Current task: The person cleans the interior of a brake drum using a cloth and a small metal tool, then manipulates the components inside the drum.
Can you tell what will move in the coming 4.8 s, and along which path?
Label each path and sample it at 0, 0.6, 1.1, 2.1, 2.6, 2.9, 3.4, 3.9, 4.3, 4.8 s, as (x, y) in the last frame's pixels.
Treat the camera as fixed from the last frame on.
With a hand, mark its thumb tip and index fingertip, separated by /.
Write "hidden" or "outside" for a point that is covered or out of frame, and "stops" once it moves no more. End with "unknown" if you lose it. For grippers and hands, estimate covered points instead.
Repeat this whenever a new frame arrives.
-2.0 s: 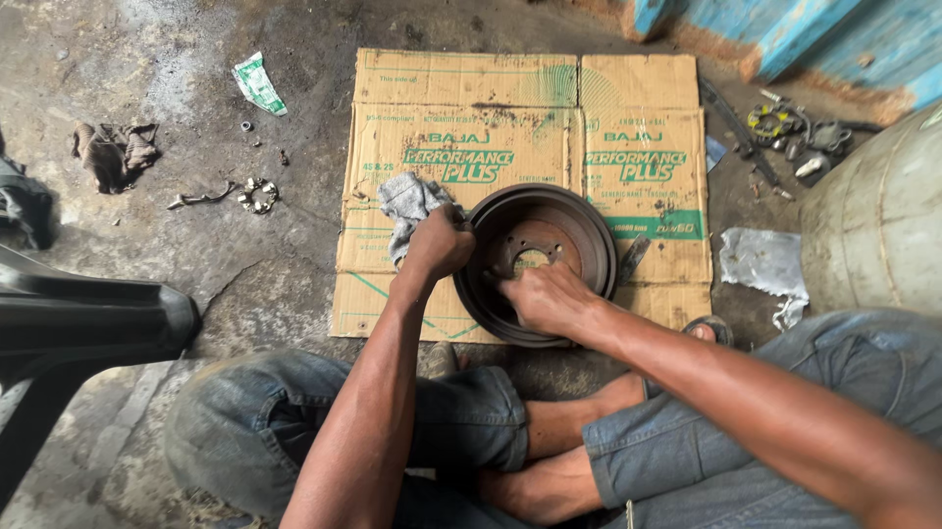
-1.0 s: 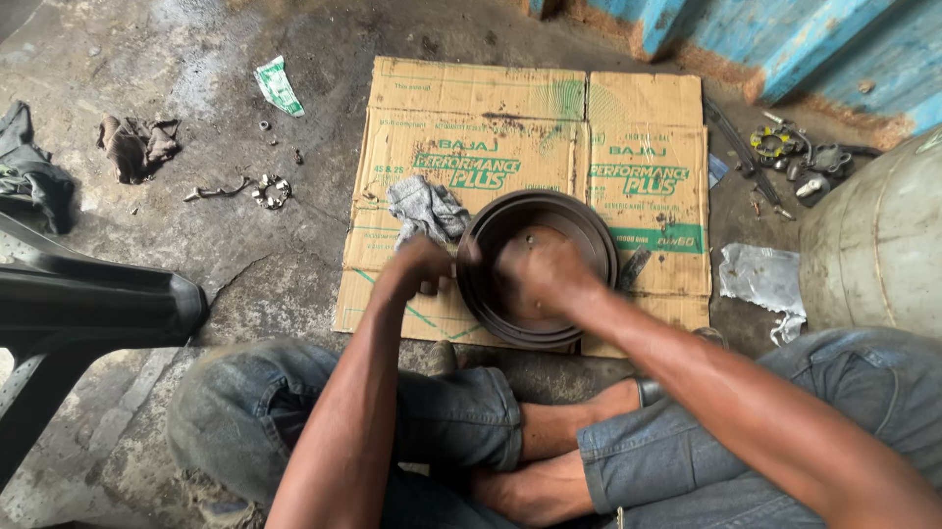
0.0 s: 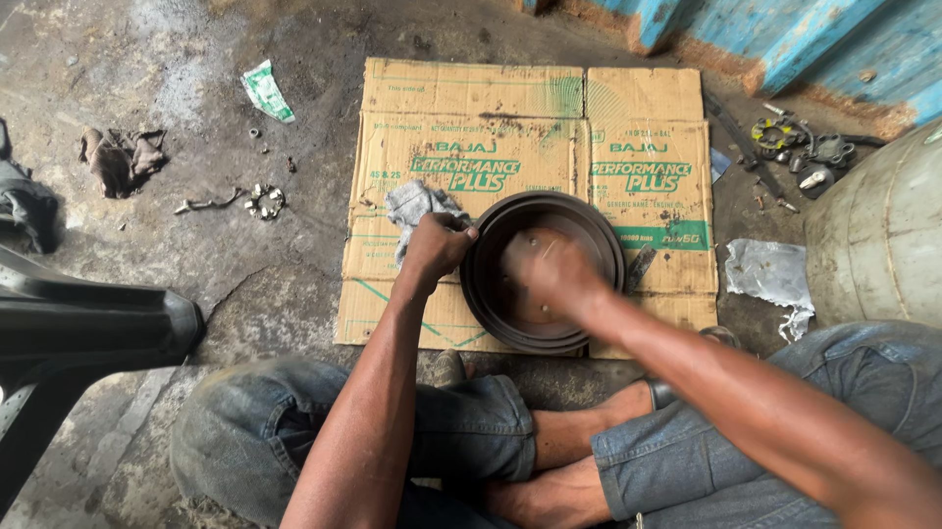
dark blue folded sandpaper: hidden (534, 235) (528, 243) (515, 260) (504, 271) (505, 277) hidden hidden hidden hidden
right hand: (540, 275)/(514, 266) (539, 263)/(523, 241) (537, 266)/(522, 243) (546, 278)/(511, 256) (537, 289)/(515, 279) (535, 298)/(507, 283) (522, 303)/(510, 296) (519, 291)/(505, 269) (537, 312)/(518, 290) (522, 305)/(514, 286)

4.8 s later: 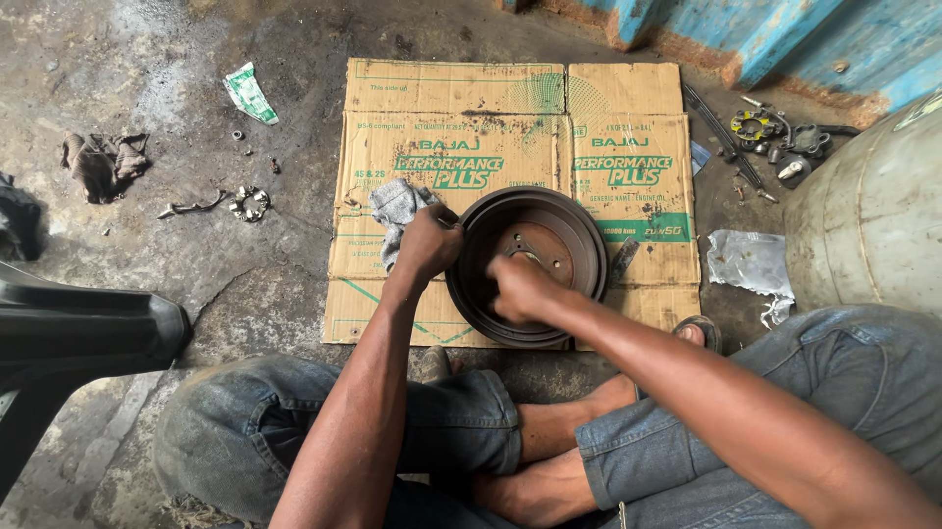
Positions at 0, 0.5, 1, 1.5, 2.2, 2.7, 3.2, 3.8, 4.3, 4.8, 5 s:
dark blue folded sandpaper: hidden hidden (536, 272) hidden hidden hidden hidden hidden hidden (436, 174) (464, 166)
left hand: (458, 225)/(454, 221) (459, 225)/(456, 217) (544, 305)/(532, 281) (547, 301)/(556, 265) (577, 248)/(566, 248) (549, 219)/(539, 233) (537, 218)/(531, 227) (566, 227)/(558, 240) (548, 254)/(534, 256) (454, 198)/(446, 166) (474, 203)/(474, 172)
right hand: (509, 301)/(501, 283) (530, 298)/(527, 297) (573, 281)/(552, 276) (567, 196)/(579, 196) (564, 194)/(574, 193) (566, 190)/(573, 190) (570, 184)/(574, 192) (571, 179)/(576, 189) (594, 184)/(600, 187) (634, 245)/(643, 237) (632, 244)/(647, 227)

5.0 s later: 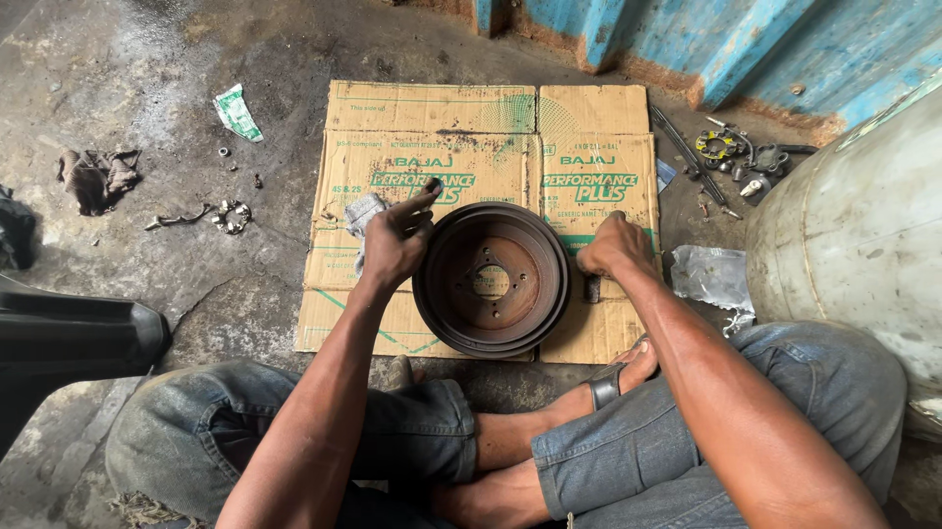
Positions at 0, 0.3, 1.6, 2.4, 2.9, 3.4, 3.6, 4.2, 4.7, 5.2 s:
small flat grey-brown scraping strip: (593, 287) (606, 286) (492, 247) (450, 275) (450, 267) (454, 311) (461, 316) (457, 317) (477, 292) (456, 305)
left hand: (431, 222)/(432, 193) (450, 234)/(434, 228) (426, 260)/(420, 271) (422, 258)/(417, 272) (423, 259)/(417, 273) (425, 260)/(416, 275) (424, 258)/(418, 272) (423, 253)/(424, 270) (439, 241)/(438, 236) (427, 249)/(420, 263)
right hand: (590, 261)/(606, 246) (592, 263)/(617, 228) (484, 252)/(488, 249) (448, 293)/(455, 292) (447, 289)/(454, 281) (461, 322)/(454, 309) (473, 324)/(462, 305) (486, 315)/(464, 306) (487, 319)/(475, 305) (460, 315)/(456, 295)

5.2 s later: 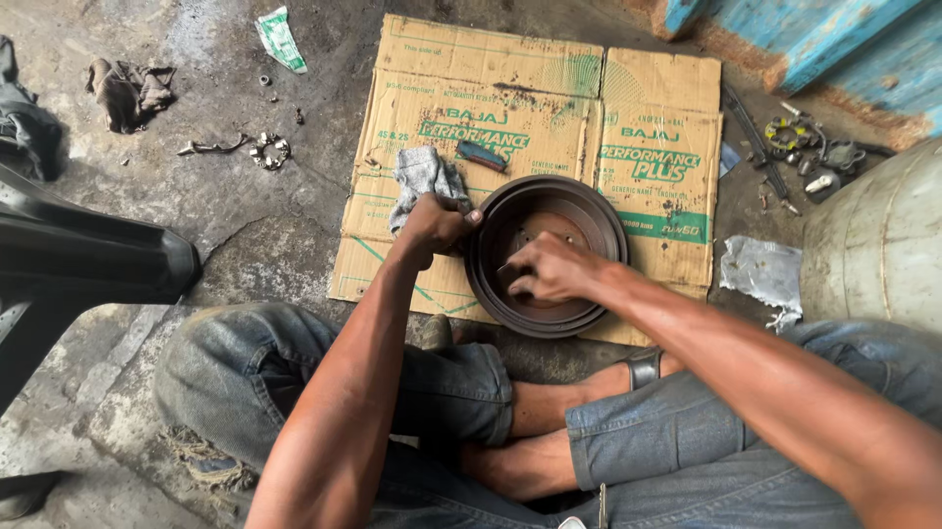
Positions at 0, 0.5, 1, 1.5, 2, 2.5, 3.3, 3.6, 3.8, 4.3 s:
small flat grey-brown scraping strip: (508, 275) (494, 251) (508, 275) (515, 277) (500, 237) (511, 278) (560, 247) (539, 280) (526, 249) (499, 253)
left hand: (483, 213)/(473, 228) (489, 207)/(482, 217) (489, 210)/(474, 232) (489, 224)/(470, 239) (494, 204)/(487, 214) (494, 204)/(489, 215) (483, 222)/(484, 245) (491, 195)/(471, 214) (484, 198)/(475, 220) (477, 224)/(464, 245)
right hand: (510, 285)/(506, 264) (502, 276)/(501, 262) (515, 297)/(518, 278) (518, 289)/(518, 277) (506, 261)/(511, 246) (517, 278)/(517, 273) (560, 263)/(571, 257) (545, 292)/(555, 289) (517, 272)/(528, 268) (501, 270)/(518, 271)

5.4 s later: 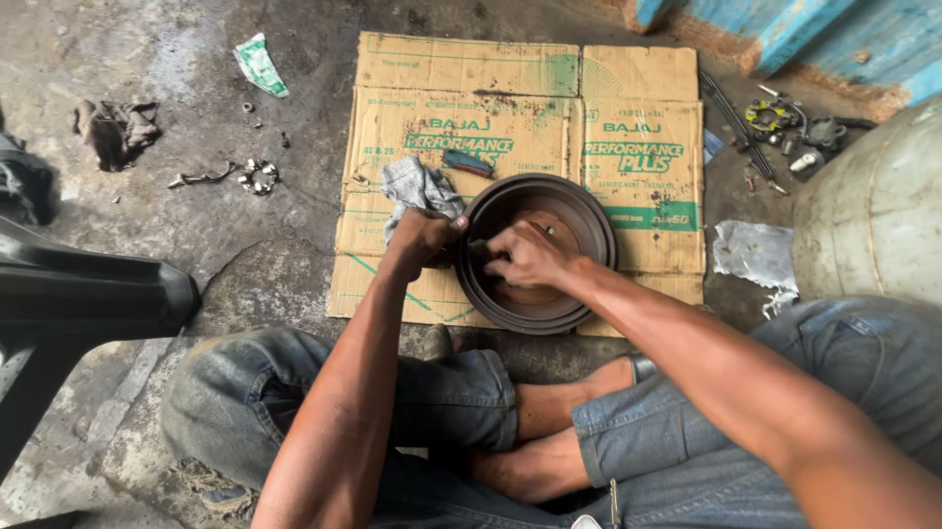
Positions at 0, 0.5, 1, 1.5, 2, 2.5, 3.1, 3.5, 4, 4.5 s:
small flat grey-brown scraping strip: (481, 253) (503, 273) (489, 262) (544, 258) (519, 265) (493, 238) (485, 231) (484, 249) (520, 283) (510, 276)
left hand: (466, 217)/(456, 239) (467, 218)/(455, 240) (469, 218)/(457, 243) (465, 216)/(459, 246) (484, 179)/(465, 195) (468, 212)/(460, 234) (468, 201)/(462, 230) stops
right hand: (491, 273)/(492, 255) (503, 285)/(513, 277) (501, 283)/(501, 261) (546, 275)/(548, 256) (515, 282)/(528, 280) (495, 262)/(506, 257) (494, 260)/(501, 254) (497, 269)/(505, 261) (525, 290)/(516, 278) (548, 279)/(518, 271)

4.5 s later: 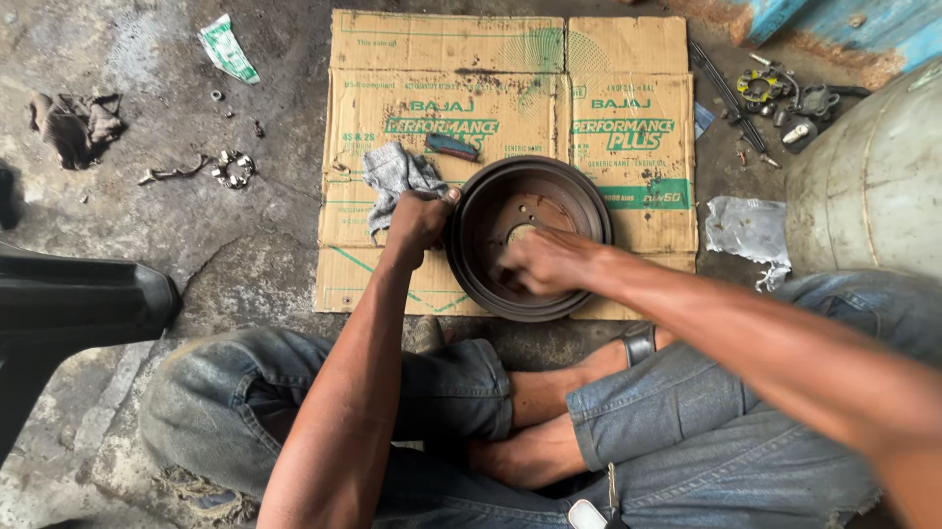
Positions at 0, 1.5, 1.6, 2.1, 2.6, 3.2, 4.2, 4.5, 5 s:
rusty brake drum: (528, 238) (528, 234) (529, 234) (549, 202) (574, 125) (580, 73) (514, 228) stops
light grey cloth rag: (397, 176) (397, 176) (397, 176) (397, 176) (397, 176) (397, 176) (402, 177) (467, 155) (482, 195)
small flat grey-brown scraping strip: (500, 272) (675, 217) (665, 211) stops
left hand: (457, 191)/(449, 224) (461, 184)/(458, 210) (462, 186)/(459, 213) (485, 177)/(467, 193) (492, 152)/(502, 131) (489, 115)/(506, 101) (402, 186)/(385, 164) (435, 170)/(436, 145) (442, 182)/(430, 196)
right hand: (539, 272)/(508, 266) (645, 211)/(666, 207) (613, 198)/(633, 194) (597, 180)/(624, 170) (668, 127)/(649, 119) (666, 82)/(660, 70) (607, 167)/(623, 149) (525, 161)/(526, 141) (490, 214)/(492, 180)

